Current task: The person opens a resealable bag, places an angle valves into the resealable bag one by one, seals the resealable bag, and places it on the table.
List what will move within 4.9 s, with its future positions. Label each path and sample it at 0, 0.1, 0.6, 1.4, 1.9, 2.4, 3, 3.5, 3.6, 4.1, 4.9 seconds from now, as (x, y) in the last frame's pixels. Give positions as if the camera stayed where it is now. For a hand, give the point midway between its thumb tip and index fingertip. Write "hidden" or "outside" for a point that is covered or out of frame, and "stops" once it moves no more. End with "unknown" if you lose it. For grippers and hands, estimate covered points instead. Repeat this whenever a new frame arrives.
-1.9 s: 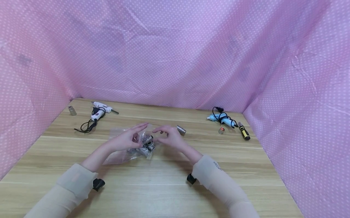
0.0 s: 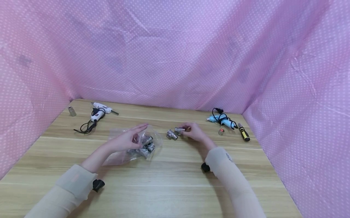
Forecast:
chrome angle valve: (179, 131) (179, 130) (172, 129) (149, 141) (147, 141) hidden hidden hidden hidden hidden hidden
right hand: (179, 131) (179, 130) (171, 129) (148, 142) (144, 142) (156, 137) (170, 134) (170, 135) (170, 135) (170, 136) (171, 132)

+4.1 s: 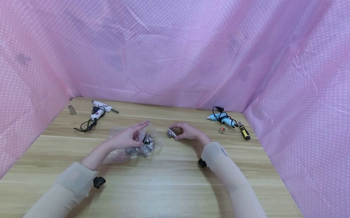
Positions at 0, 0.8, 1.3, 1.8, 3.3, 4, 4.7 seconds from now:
clear resealable plastic bag: (133, 145) (134, 145) (134, 145) (133, 145) (134, 146) (138, 144) (141, 143)
chrome angle valve: (172, 133) (172, 130) (166, 131) (154, 136) hidden hidden hidden
left hand: (144, 134) (144, 134) (144, 134) (144, 134) (145, 134) (155, 120) (150, 118)
right hand: (170, 134) (171, 131) (165, 132) (153, 138) (150, 152) (154, 153) (163, 147)

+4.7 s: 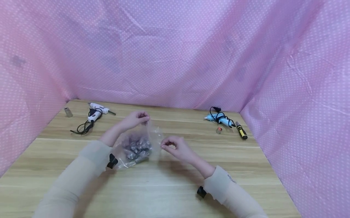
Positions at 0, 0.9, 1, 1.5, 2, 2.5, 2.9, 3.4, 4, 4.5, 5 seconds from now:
clear resealable plastic bag: (138, 144) (170, 132) (171, 132) (172, 131) (172, 130) (170, 132) (170, 133) (170, 133) (166, 133) (164, 131) (164, 131)
left hand: (147, 119) (149, 112) (151, 113) (152, 115) (157, 117) (160, 118) (159, 119) (159, 120) (149, 114) (142, 110) (141, 110)
right hand: (160, 148) (195, 114) (197, 114) (200, 115) (186, 112) (161, 116) (164, 119) (166, 120) (180, 116) (191, 116) (194, 116)

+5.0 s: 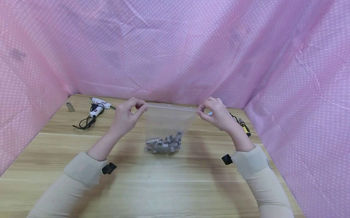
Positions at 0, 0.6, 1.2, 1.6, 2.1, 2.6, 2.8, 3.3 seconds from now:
clear resealable plastic bag: (167, 128) (168, 126) (170, 123) (172, 123) (168, 129) (165, 131) stops
left hand: (144, 107) (147, 115) (156, 139) (156, 139) (153, 136) (156, 139) (156, 140) (156, 144)
right hand: (198, 113) (198, 110) (197, 102) (196, 105) (183, 111) (173, 116) (172, 115) (171, 120)

